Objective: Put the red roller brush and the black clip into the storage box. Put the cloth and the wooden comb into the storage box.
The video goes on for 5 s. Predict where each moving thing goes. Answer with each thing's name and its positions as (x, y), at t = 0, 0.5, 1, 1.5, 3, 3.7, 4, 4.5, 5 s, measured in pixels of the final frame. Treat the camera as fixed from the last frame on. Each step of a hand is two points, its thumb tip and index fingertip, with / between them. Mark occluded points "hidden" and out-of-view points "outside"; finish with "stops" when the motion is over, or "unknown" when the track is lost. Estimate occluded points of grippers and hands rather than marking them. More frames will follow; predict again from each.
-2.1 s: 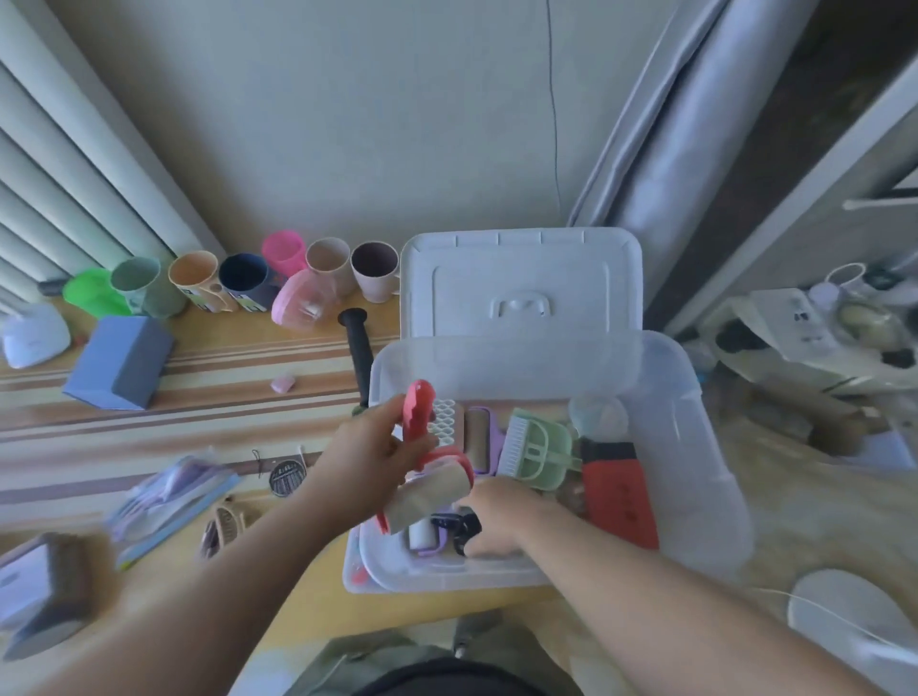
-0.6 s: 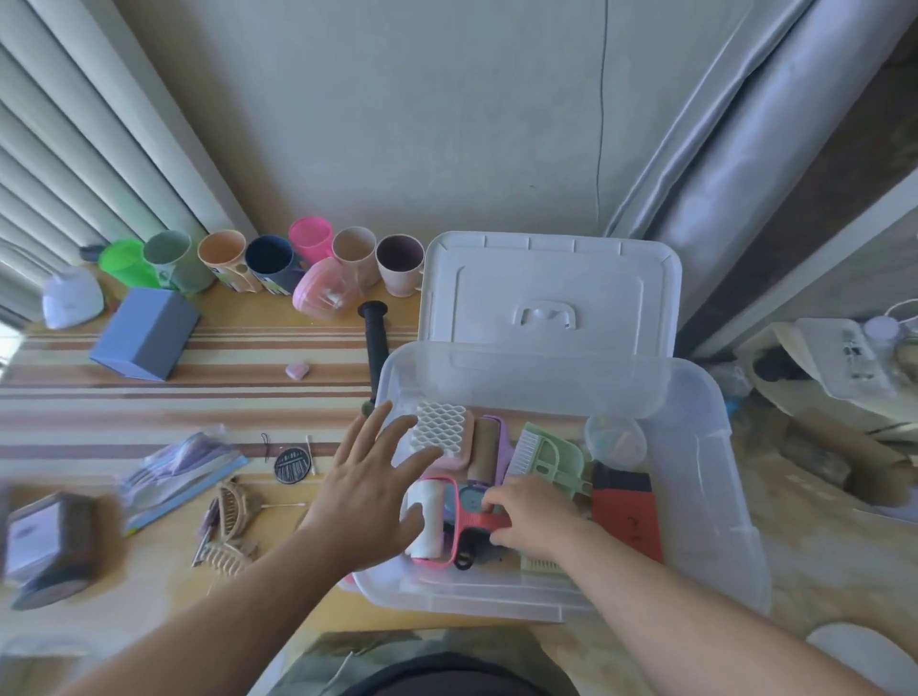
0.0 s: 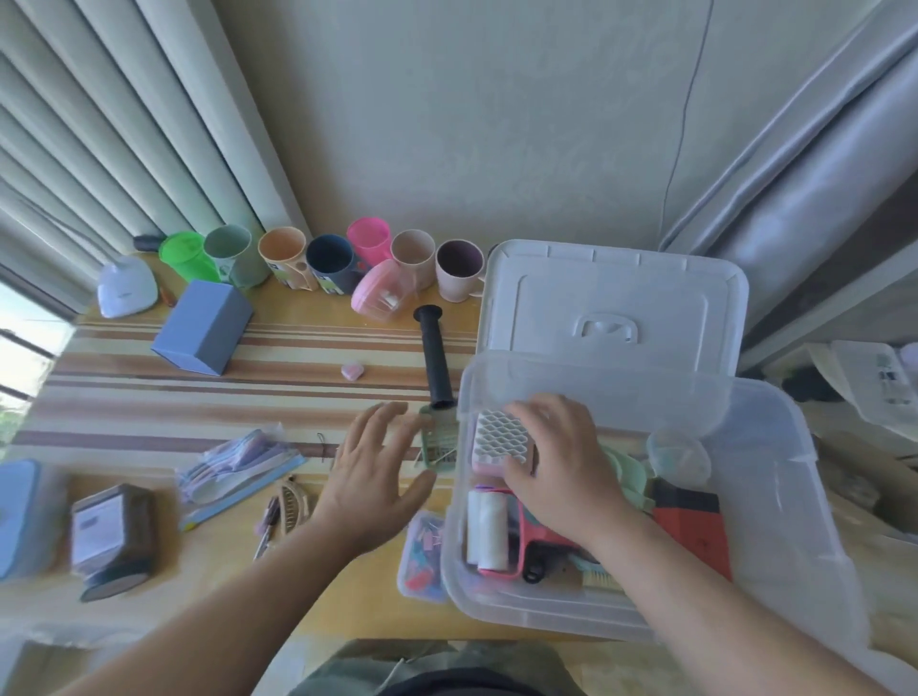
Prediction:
striped cloth in plastic wrap: (237, 474) (245, 460) (252, 460) (378, 373) (598, 462) (575, 443) (608, 450) stops
wood-colored comb clip: (294, 507) (284, 501) (304, 503) (479, 408) (620, 542) stops
beige claw hairpin: (292, 561) (292, 561) (292, 561) (292, 561) (292, 561) (292, 561) (292, 561) (295, 564) (278, 494)
dark pen: (267, 531) (267, 531) (267, 531) (267, 531) (267, 531) (267, 531) (267, 531) (282, 503) (300, 488)
cotton swab: hidden (274, 585) (274, 585) (274, 585) (274, 585) (274, 585) (274, 585) (274, 585) (298, 550)
left hand: (429, 473)/(424, 420) (212, 502)/(210, 438) (222, 492)/(224, 434) (339, 412)/(344, 379) (535, 506)/(555, 463) (512, 524)/(517, 478) (366, 484)/(368, 431) (281, 605)/(302, 537) (257, 501)/(271, 477)
right hand: (511, 455)/(509, 415) (286, 504)/(287, 458) (307, 504)/(290, 477) (457, 428)/(461, 380) (642, 480)/(644, 475) (592, 469)/(587, 428) (433, 407)/(416, 372) (357, 484)/(348, 440) (324, 481)/(337, 441)

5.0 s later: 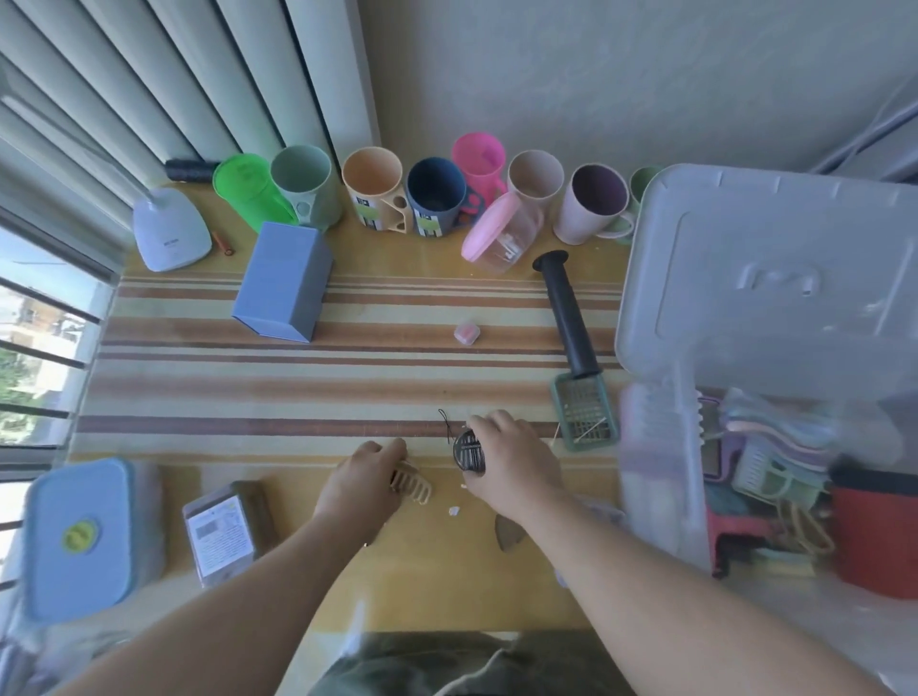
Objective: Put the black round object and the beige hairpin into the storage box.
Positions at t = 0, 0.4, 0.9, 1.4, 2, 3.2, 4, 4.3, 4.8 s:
black round tin: (470, 451) (490, 446) (742, 424) hidden hidden (689, 429) stops
beige claw hairpin: (409, 484) (405, 475) (637, 392) (819, 451) (844, 470) (825, 496) hidden hidden hidden
dark pen: (455, 486) (501, 480) (585, 469) (724, 479) (862, 490) (862, 549) hidden hidden hidden
small purple clip: hidden hidden hidden hidden hidden hidden (798, 501) (765, 484) hidden
cotton swab: (461, 555) (505, 528) (580, 484) hidden hidden hidden (791, 502) (763, 484) hidden
left hand: (388, 493)/(396, 465) (380, 484)/(396, 458) (628, 421)/(656, 377) (822, 480)/(856, 440) (893, 513)/(872, 470) (886, 563)/(857, 471) (821, 506)/(834, 503) (748, 502)/(781, 469) (759, 452)/(756, 423)
right hand: (466, 470)/(472, 423) (482, 471)/(490, 420) (741, 455)/(748, 401) (756, 452)/(745, 412) (849, 523)/(828, 511) (863, 535)/(863, 498) (820, 524)/(805, 515) (801, 512)/(794, 507) (756, 444)/(739, 405)

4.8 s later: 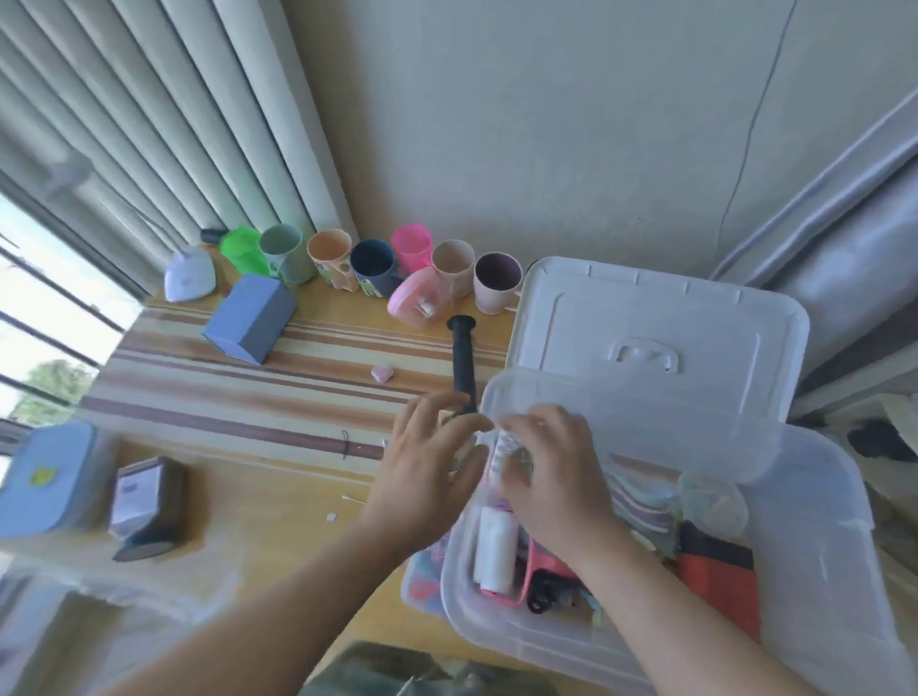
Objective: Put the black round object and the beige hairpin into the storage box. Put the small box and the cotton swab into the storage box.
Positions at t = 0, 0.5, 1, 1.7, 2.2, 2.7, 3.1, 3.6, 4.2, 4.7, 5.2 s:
small pink box: (382, 373) (382, 373) hidden hidden hidden hidden hidden hidden hidden (679, 541) hidden
cotton swab: (383, 457) (383, 457) (372, 461) (378, 529) (437, 589) (498, 544) (555, 502) hidden hidden hidden hidden
cotton swab: (353, 499) (353, 499) (353, 499) (369, 522) (400, 503) (444, 476) (493, 446) hidden hidden hidden hidden
clear case of colorful clips: (425, 577) (425, 577) (425, 577) (425, 577) (425, 577) (378, 526) (394, 535) stops
left hand: (478, 448)/(483, 428) (332, 420)/(346, 384) (373, 401)/(382, 393) (358, 509)/(365, 499) (414, 539)/(447, 515) (368, 481)/(369, 474) (494, 479)/(502, 443) (568, 540)/(560, 533) (570, 528)/(589, 464) (505, 524)/(538, 504) (501, 513)/(518, 474)
right hand: (513, 457)/(502, 423) (379, 444)/(391, 440) (385, 456)/(387, 463) (387, 541)/(388, 545) (428, 603)/(421, 607) (355, 541)/(356, 554) (567, 523)/(565, 527) (607, 520)/(600, 520) (566, 513)/(560, 499) (670, 535)/(682, 546) (692, 567)/(697, 517)

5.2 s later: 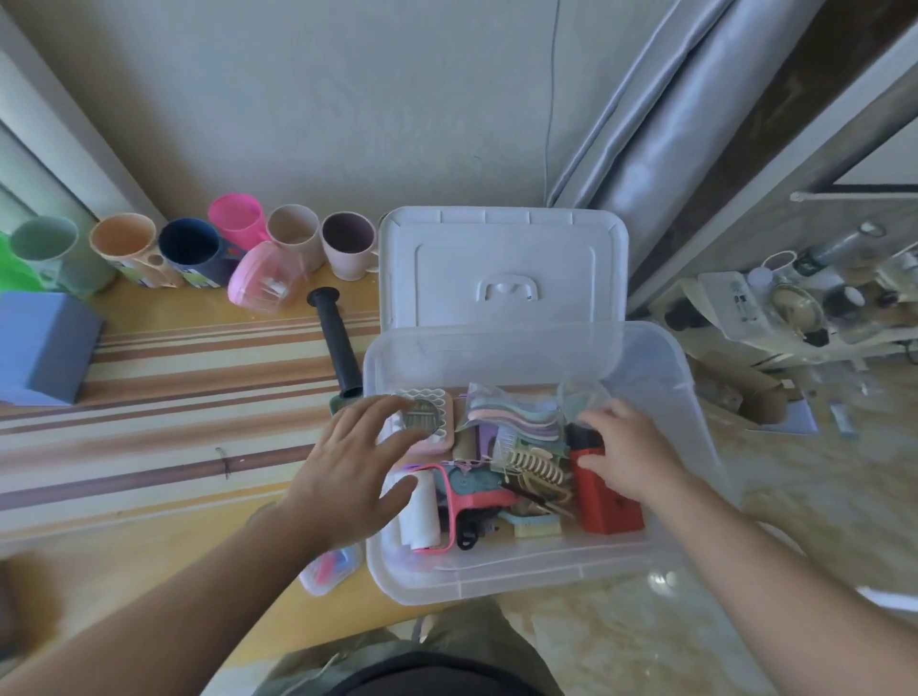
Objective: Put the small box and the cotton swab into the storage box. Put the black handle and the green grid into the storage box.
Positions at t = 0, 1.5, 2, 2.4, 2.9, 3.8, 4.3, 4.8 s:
black handle grip: (337, 342) (330, 303) (470, 394) (479, 496) (479, 530) stops
green grid tray: (346, 405) (355, 435) (266, 437) (314, 390) (497, 455) (519, 408) (523, 407) (527, 403)
left hand: (414, 477)/(421, 434) (330, 430)/(376, 382) (252, 467)/(261, 403) (320, 448)/(290, 359) (503, 493)/(478, 410) (427, 463)/(431, 435) (430, 471)/(436, 433) (289, 438)/(276, 395)
right hand: (582, 461)/(578, 419) (361, 356)/(357, 323) (493, 453)/(485, 414) (531, 529)/(508, 502) (544, 489)/(517, 422) (533, 433)/(528, 375) (527, 438)/(537, 374) (416, 434)/(409, 394)

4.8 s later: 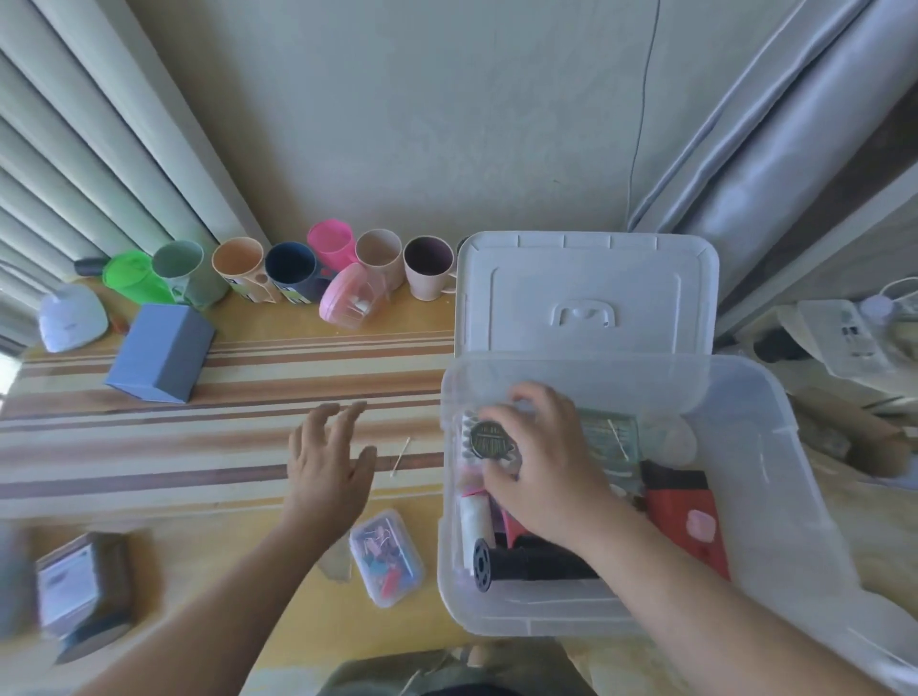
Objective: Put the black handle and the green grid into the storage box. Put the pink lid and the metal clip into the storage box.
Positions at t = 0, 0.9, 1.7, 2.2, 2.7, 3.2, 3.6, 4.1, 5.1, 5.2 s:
clear case of colorful clips: (386, 557) (366, 545) (531, 453) (545, 485) (568, 491) (560, 483) stops
transparent protractor: (336, 561) (313, 566) (375, 470) (520, 477) hidden hidden hidden hidden hidden hidden
clear container with pink lid: (353, 294) (353, 294) (353, 294) (353, 294) (353, 294) (353, 294) (353, 294) (349, 296) (296, 480) (277, 487)
left hand: (368, 450)/(359, 408) (290, 556)/(310, 526) (341, 467)/(364, 450) (502, 469)/(521, 452) (576, 513)/(588, 471) (519, 527)/(537, 484) (471, 484)/(467, 435) (259, 392)/(250, 342) (273, 515)/(272, 419) (259, 523)/(254, 433)
right hand: (491, 459)/(485, 418) (356, 583)/(387, 528) (526, 498)/(545, 432) (571, 515)/(558, 455) (585, 553)/(570, 477) (640, 525)/(642, 472) (556, 466)/(561, 425) (344, 327)/(339, 272) (279, 423)/(287, 435) (330, 420)/(339, 424)

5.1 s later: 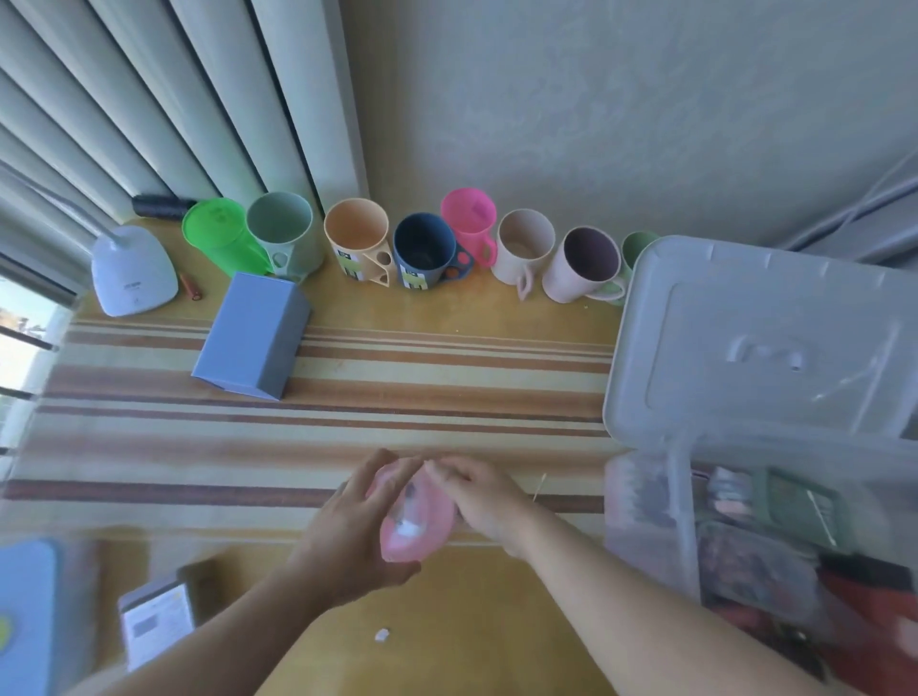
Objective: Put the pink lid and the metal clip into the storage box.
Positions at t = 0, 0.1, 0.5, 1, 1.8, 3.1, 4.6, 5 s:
cotton swab: (539, 487) (535, 486) (518, 483) (425, 481) hidden hidden hidden hidden
clear container with pink lid: (413, 512) (391, 519) (358, 532) (337, 556) (344, 586) outside outside hidden
thin metal hair clip: (425, 498) (425, 498) (425, 498) (424, 490) (431, 524) hidden hidden hidden
left hand: (418, 578)/(417, 456) (401, 585)/(392, 469) (372, 599)/(362, 485) (362, 612)/(337, 503) (373, 645)/(340, 531) outside (406, 609)/(366, 516) outside/(37, 624)
right hand: (426, 462)/(421, 469) (477, 458)/(479, 457) (536, 498)/(531, 509) (441, 493)/(433, 506) (449, 533)/(453, 533) (902, 603)/(884, 601) (558, 605)/(548, 515) outside/(187, 606)

